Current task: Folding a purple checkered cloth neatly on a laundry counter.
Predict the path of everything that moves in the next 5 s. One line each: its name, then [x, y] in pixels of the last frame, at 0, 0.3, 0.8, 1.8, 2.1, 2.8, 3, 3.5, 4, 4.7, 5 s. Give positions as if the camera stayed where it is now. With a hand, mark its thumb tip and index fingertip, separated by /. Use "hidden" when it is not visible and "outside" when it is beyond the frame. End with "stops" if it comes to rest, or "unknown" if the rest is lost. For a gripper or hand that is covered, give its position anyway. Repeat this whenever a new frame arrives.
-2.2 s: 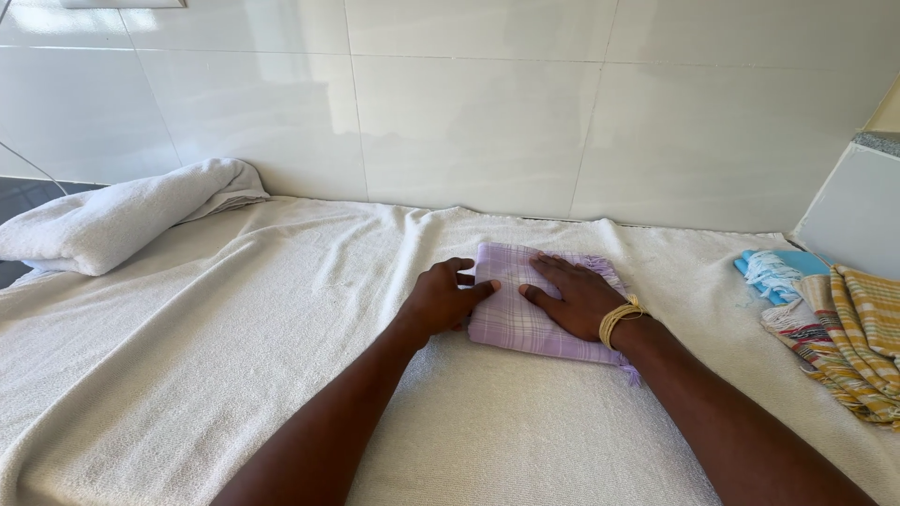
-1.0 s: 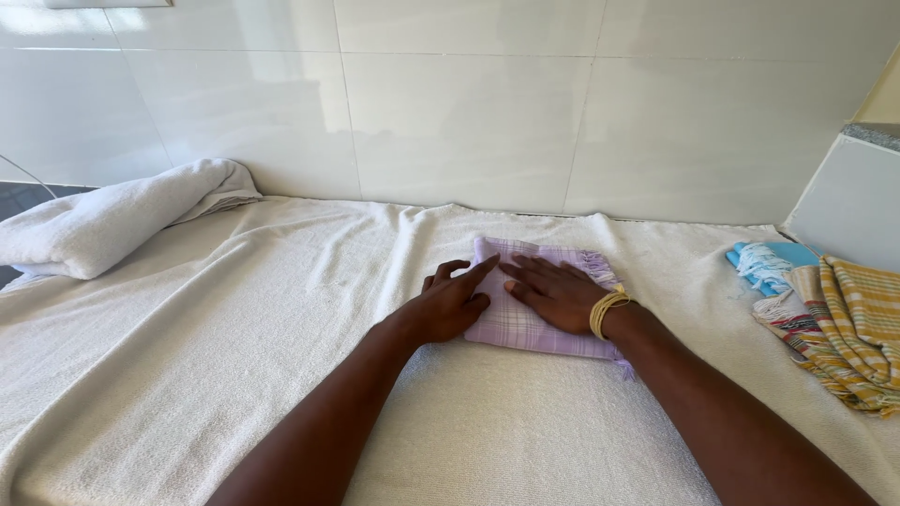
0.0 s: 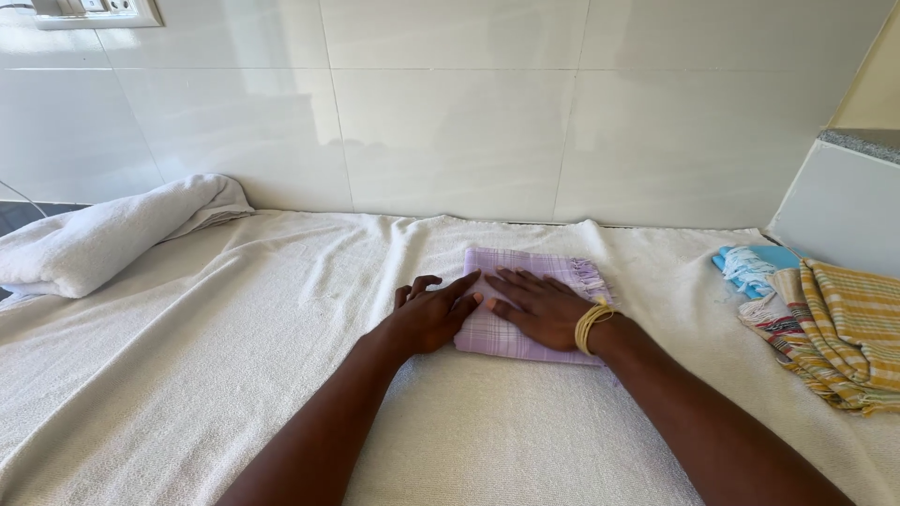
purple checkered cloth: [534, 305] [536, 306] [542, 304] [512, 239] [521, 220] [529, 288] [536, 303] [535, 305] [529, 301] [530, 297] [538, 298]
left hand: [480, 293]/[474, 273] [482, 295]/[475, 275] [476, 366]/[472, 278] [476, 286]/[450, 221] [473, 259]/[440, 230] [484, 274]/[433, 240] [502, 317]/[459, 268] [503, 316]/[466, 265] [487, 294]/[478, 259] [510, 316]/[495, 276] [512, 315]/[495, 275]
right hand: [493, 308]/[488, 275] [532, 291]/[532, 263] [543, 276]/[548, 243] [528, 240]/[535, 228] [558, 207]/[563, 195] [567, 260]/[563, 224] [563, 277]/[564, 254] [545, 283]/[571, 256] [506, 283]/[522, 255] [522, 279]/[527, 253] [565, 266]/[579, 248]

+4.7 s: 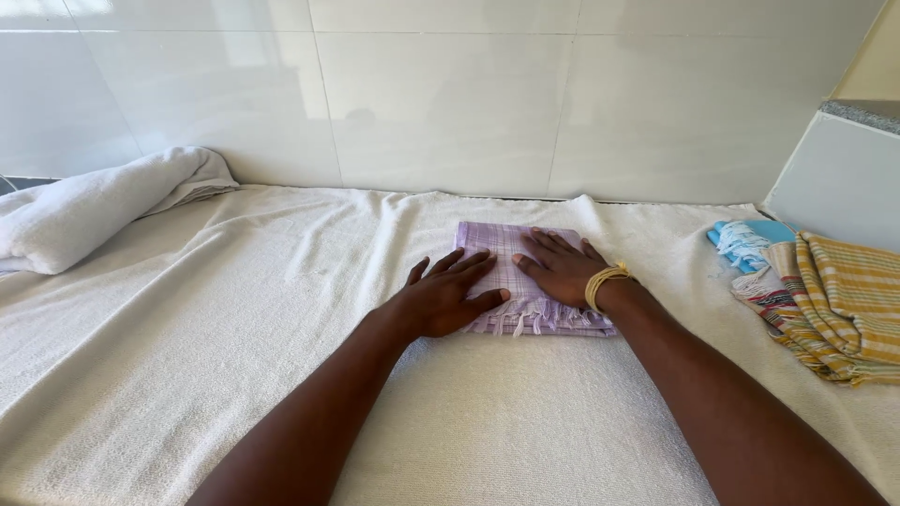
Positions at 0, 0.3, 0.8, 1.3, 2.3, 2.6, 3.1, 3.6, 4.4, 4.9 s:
left hand: [507, 298]/[491, 257] [509, 297]/[491, 256] [499, 290]/[493, 259] [502, 292]/[491, 258] [486, 286]/[473, 264] [492, 283]/[462, 259] [489, 285]/[470, 262] [469, 279]/[459, 269] [493, 268]/[462, 294] [481, 270]/[455, 274]
right hand: [519, 261]/[524, 234] [563, 247]/[577, 229] [498, 284]/[494, 251] [547, 260]/[550, 232] [488, 247]/[514, 214] [506, 247]/[563, 212] [513, 215]/[512, 212] [483, 288]/[503, 254] [502, 247]/[486, 233] [568, 250]/[600, 267]

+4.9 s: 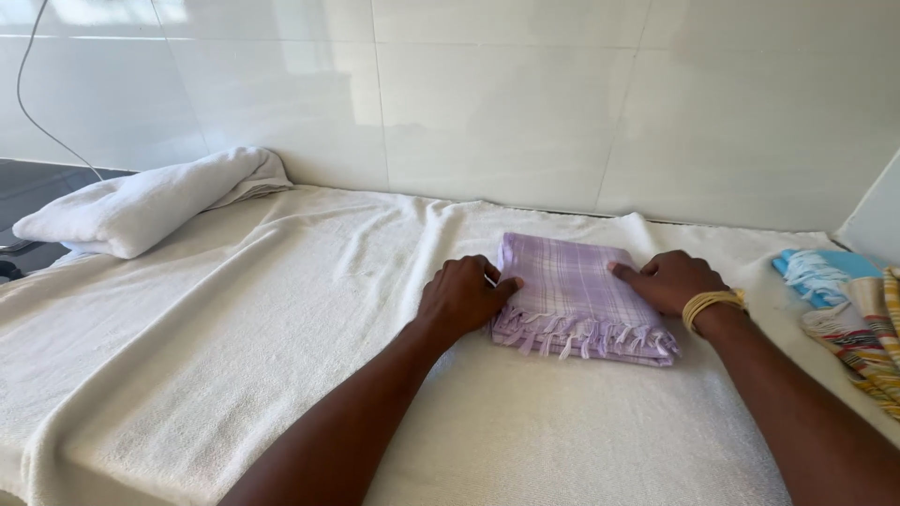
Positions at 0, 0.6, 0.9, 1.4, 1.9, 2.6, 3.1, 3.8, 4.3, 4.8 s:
purple checkered cloth: [577, 298] [552, 265] [558, 231] [573, 284] [563, 282] [543, 294] [542, 293] [545, 292] stops
left hand: [520, 285]/[492, 286] [492, 269]/[483, 246] [487, 268]/[492, 240] [488, 264]/[468, 222] [464, 218]/[484, 233] [504, 277]/[460, 224] [503, 281]/[462, 246] [499, 271]/[454, 257] [504, 279]/[470, 274] [504, 245]/[474, 231]
right hand: [609, 270]/[642, 290] [619, 274]/[613, 241] [624, 264]/[618, 220] [637, 244]/[626, 229] [618, 258]/[603, 227] [565, 290]/[590, 256] [521, 300]/[533, 260] [559, 284]/[588, 253] [532, 300]/[525, 268] [532, 301]/[530, 266]

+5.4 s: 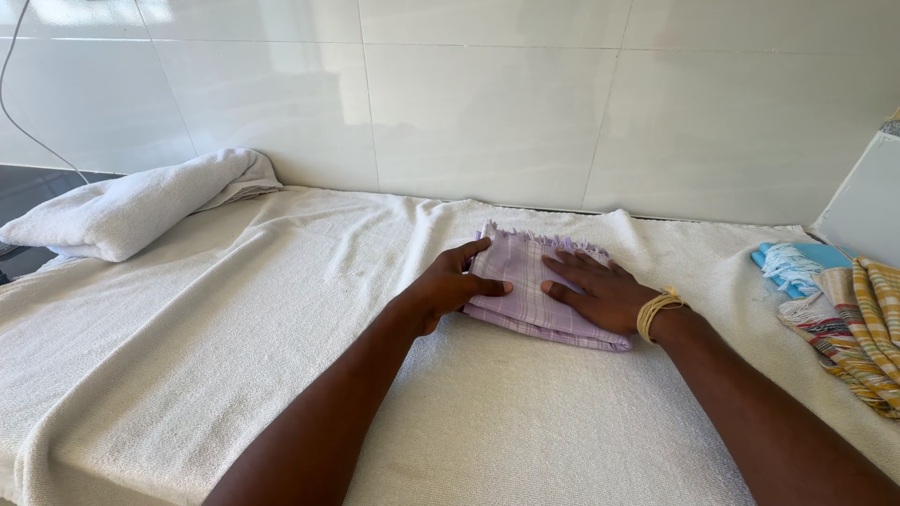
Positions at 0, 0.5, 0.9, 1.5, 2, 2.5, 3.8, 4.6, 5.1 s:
purple checkered cloth: [544, 288] [546, 289] [546, 288] [545, 288] [546, 289] [552, 277] [544, 262] [533, 281] [536, 266]
left hand: [510, 291]/[488, 243] [514, 264]/[485, 249] [509, 281]/[486, 247] [492, 282]/[491, 245] [509, 289]/[492, 248] [518, 270]/[480, 231] [491, 269]/[484, 201] [519, 268]/[465, 240] [465, 210]/[481, 224]
right hand: [548, 290]/[547, 258] [581, 277]/[575, 252] [563, 279]/[550, 258] [564, 286]/[557, 258] [589, 278]/[621, 258] [598, 260]/[627, 231] [568, 265]/[570, 256] [538, 231]/[507, 242] [496, 284]/[518, 210]

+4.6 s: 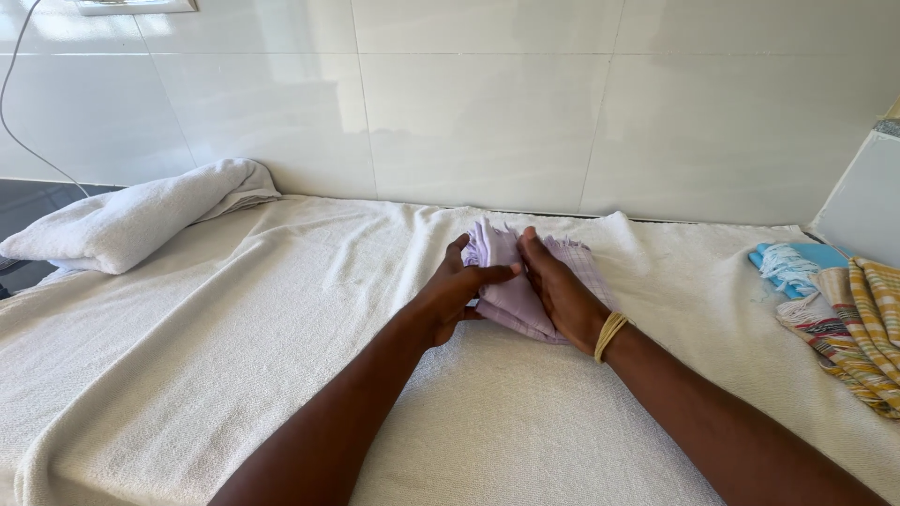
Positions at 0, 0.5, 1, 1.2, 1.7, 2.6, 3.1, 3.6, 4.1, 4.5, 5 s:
purple checkered cloth: [530, 281] [533, 266] [538, 274] [534, 283] [521, 274] [579, 280] [576, 277] [576, 280] [574, 276] stops
left hand: [516, 268]/[462, 241] [460, 211]/[477, 224] [483, 272]/[475, 241] [489, 261]/[470, 225] [478, 208]/[527, 213] [571, 183]/[556, 196] [529, 233]/[523, 215] [573, 285]/[562, 244] [575, 293]/[556, 245] [568, 300]/[543, 239] [572, 297]/[546, 236]
right hand: [534, 231]/[504, 242] [493, 285]/[514, 210] [522, 267]/[508, 269] [525, 238]/[496, 240] [574, 205]/[506, 229] [573, 225]/[574, 217] [575, 268]/[569, 231] [575, 241]/[593, 216] [550, 254]/[556, 230] [558, 260]/[557, 233] [564, 263]/[556, 231]

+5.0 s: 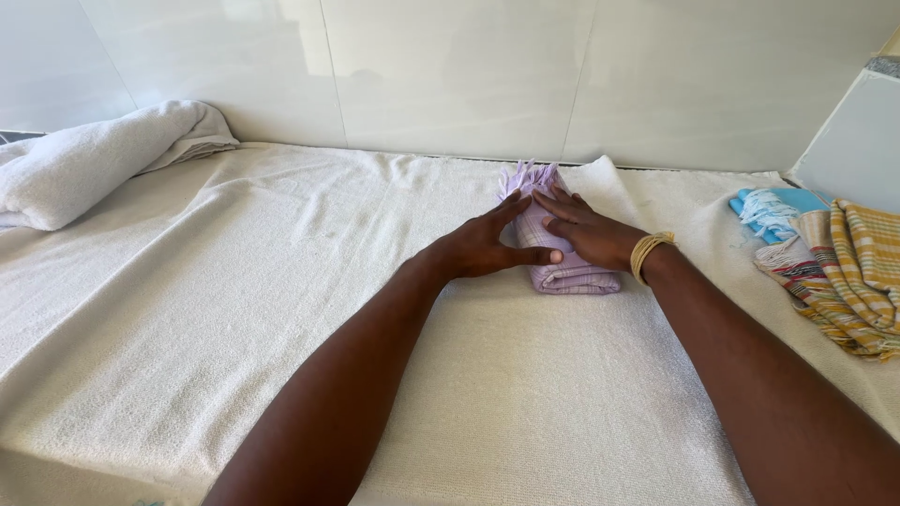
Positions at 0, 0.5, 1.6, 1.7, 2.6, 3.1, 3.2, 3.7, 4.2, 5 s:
purple checkered cloth: [558, 235] [560, 234] [547, 220] [546, 210] [511, 214] [526, 219] stops
left hand: [555, 260]/[527, 196] [565, 252]/[546, 200] [531, 261]/[564, 236] [528, 237]/[551, 213] [434, 210]/[454, 202] [523, 248]/[491, 185] [524, 256]/[492, 191] [526, 256]/[520, 202] [511, 274]/[492, 196] [479, 244]/[478, 208]
right hand: [546, 225]/[537, 192] [556, 212]/[547, 191] [550, 197]/[529, 192] [559, 204]/[547, 183] [536, 242]/[520, 196] [532, 257]/[555, 185] [536, 256]/[560, 188] [494, 228]/[504, 173] [516, 260]/[532, 196] [562, 254]/[554, 200]

